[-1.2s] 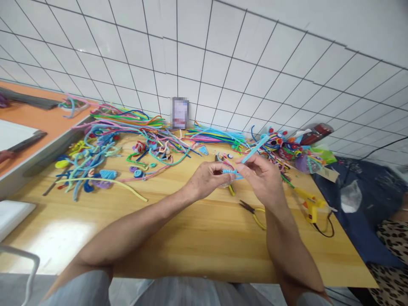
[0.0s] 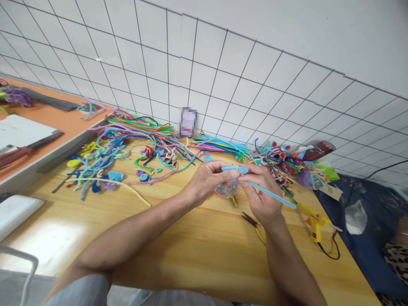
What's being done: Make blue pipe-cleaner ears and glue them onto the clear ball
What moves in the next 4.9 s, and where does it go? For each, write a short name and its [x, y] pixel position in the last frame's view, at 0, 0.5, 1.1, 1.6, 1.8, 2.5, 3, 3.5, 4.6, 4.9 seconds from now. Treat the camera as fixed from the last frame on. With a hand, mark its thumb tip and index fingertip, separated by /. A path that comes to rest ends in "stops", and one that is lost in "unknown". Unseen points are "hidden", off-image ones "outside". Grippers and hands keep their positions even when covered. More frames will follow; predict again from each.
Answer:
light blue pipe cleaner with a folded end: [237, 170] [236, 170] [237, 172] [235, 174] [236, 175] [241, 180] [236, 173] [235, 172] [237, 174] [238, 177]
left hand: [243, 172]/[236, 174] [241, 169]/[234, 173] [239, 169]/[232, 172] [241, 173]/[231, 175] [244, 177]/[235, 178] [247, 182]/[238, 180] [243, 173]/[233, 176] [245, 179]/[236, 177] [246, 180]/[237, 172] [248, 185]/[236, 171]
right hand: [242, 180]/[238, 179] [239, 178]/[236, 176] [242, 174]/[240, 175] [240, 174]/[240, 177] [240, 174]/[240, 179] [245, 169]/[246, 180] [244, 176]/[242, 173] [243, 178]/[238, 175] stops

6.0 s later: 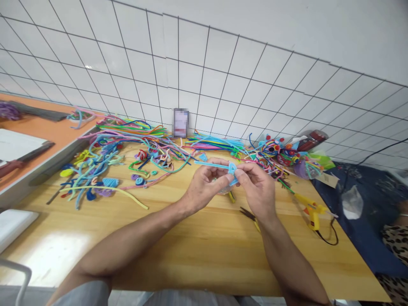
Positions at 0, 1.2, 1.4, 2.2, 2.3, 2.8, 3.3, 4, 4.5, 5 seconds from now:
light blue pipe cleaner with a folded end: [232, 172] [231, 171] [229, 170] [229, 168] [229, 169] [225, 166] [227, 169] [228, 169] [228, 178] [226, 176]
left hand: [240, 176]/[230, 168] [229, 167]/[224, 170] [233, 171]/[225, 172] [232, 170]/[227, 172] [231, 168]/[226, 172] [233, 170]/[224, 176] [237, 175]/[229, 177] [234, 172]/[226, 179] [237, 183]/[227, 187] [233, 180]/[227, 187]

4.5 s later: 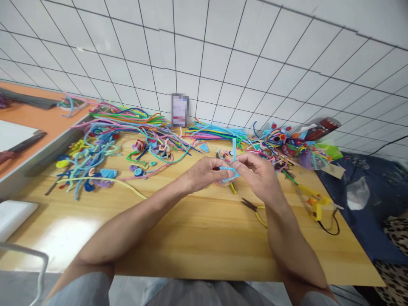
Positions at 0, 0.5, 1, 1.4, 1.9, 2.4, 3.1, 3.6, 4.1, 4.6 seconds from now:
light blue pipe cleaner with a folded end: [231, 170] [229, 168] [227, 156] [227, 161] [228, 162] [229, 162] [225, 157] [227, 158] [229, 161] [231, 164]
left hand: [240, 175]/[229, 179] [236, 172]/[229, 179] [233, 158]/[228, 163] [233, 154]/[228, 166] [234, 155]/[229, 167] [234, 159]/[226, 161] [234, 160]/[225, 160] [235, 162]/[226, 160] [233, 162]/[229, 157] [230, 161]/[225, 165]
right hand: [233, 163]/[233, 168] [235, 163]/[236, 168] [234, 162]/[231, 160] [234, 162]/[230, 161] [236, 159]/[235, 160] [237, 157]/[240, 155] [231, 162]/[227, 153] [233, 164]/[225, 155] [234, 164]/[227, 159] [232, 163]/[227, 160]

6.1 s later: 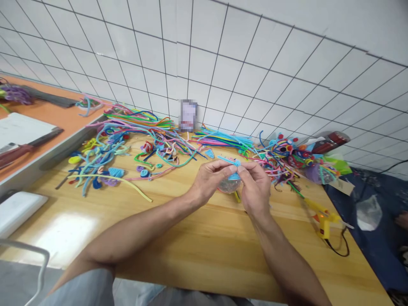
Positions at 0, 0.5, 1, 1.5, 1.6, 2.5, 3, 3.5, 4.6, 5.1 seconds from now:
light blue pipe cleaner with a folded end: [235, 170] [236, 165] [239, 172] [247, 201] [246, 199] [259, 216] [256, 207] [250, 204] [243, 194] [243, 193]
left hand: [241, 168]/[237, 168] [242, 170]/[237, 167] [245, 171]/[241, 175] [256, 212]/[249, 208] [256, 210]/[249, 207] [279, 234]/[266, 222] [261, 214]/[258, 210] [260, 214]/[253, 210] [249, 195]/[246, 196] [250, 194]/[248, 197]
right hand: [238, 166]/[238, 168] [238, 166]/[239, 168] [248, 168]/[245, 162] [252, 193]/[251, 197] [252, 192]/[251, 195] [266, 229]/[266, 229] [267, 218]/[271, 220] [258, 196]/[262, 198] [250, 201]/[253, 202] [251, 202]/[253, 201]

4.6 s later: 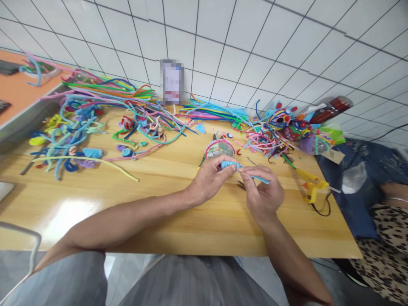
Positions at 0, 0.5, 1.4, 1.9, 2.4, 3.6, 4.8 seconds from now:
light blue pipe cleaner with a folded end: [234, 167] [235, 166] [234, 169] [234, 166] [234, 171] [239, 177] [241, 174]
left hand: [241, 167]/[238, 168] [241, 166]/[240, 169] [242, 161]/[237, 168] [240, 159]/[235, 163] [241, 164]/[234, 168] [248, 177]/[241, 178] [253, 175]/[239, 172]

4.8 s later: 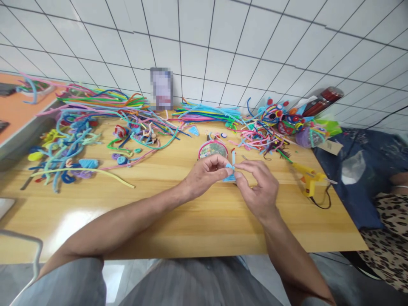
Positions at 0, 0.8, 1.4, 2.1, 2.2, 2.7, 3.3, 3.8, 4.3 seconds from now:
left hand: [240, 173]/[229, 171] [239, 175]/[233, 170] [237, 174]/[233, 171] [237, 171]/[233, 171] [238, 170]/[233, 172] [237, 171]/[232, 174] [229, 163]/[227, 172] [238, 173]/[232, 176] [236, 172]/[232, 172]

